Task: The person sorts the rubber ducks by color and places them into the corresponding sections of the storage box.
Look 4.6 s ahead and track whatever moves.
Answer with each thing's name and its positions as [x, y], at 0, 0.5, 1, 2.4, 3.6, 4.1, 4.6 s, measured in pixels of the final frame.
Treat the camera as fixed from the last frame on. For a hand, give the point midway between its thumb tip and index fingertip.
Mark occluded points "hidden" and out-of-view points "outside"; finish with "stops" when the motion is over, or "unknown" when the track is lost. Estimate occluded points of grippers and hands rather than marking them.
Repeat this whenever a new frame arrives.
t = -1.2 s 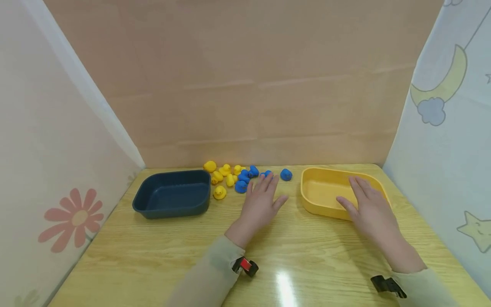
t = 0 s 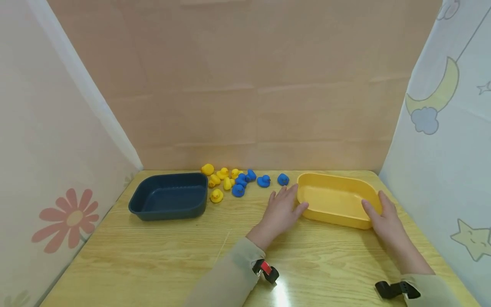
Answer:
yellow plastic tray: [338, 200] [336, 195] stops
blue rubber duck: [283, 179] [283, 179] [283, 179] [283, 179] [285, 180] [282, 174] [296, 176]
left hand: [308, 195] [307, 195] [307, 193] [290, 177] [289, 182] [287, 176] [302, 178]
right hand: [382, 197] [382, 191] stops

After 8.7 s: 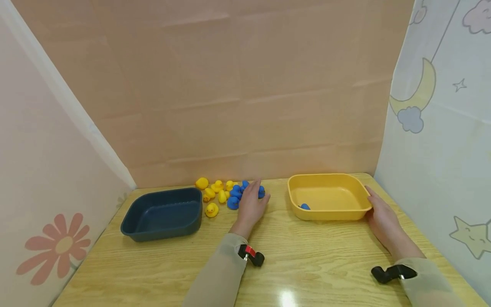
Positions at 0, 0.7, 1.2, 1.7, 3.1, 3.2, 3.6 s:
blue rubber duck: [262, 192] [265, 194] [265, 195] [265, 195] [268, 192] [269, 191] [278, 187]
left hand: [268, 187] [273, 191] [272, 193] [273, 195] [276, 191] [277, 189] [283, 184]

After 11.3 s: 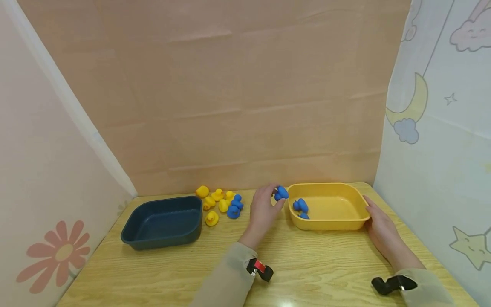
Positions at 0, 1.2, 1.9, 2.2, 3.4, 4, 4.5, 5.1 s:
blue rubber duck: [282, 194] [300, 205] [296, 206] stops
left hand: [287, 195] [308, 206] [290, 198] [274, 195] [244, 199] [244, 199] [243, 199] [248, 196]

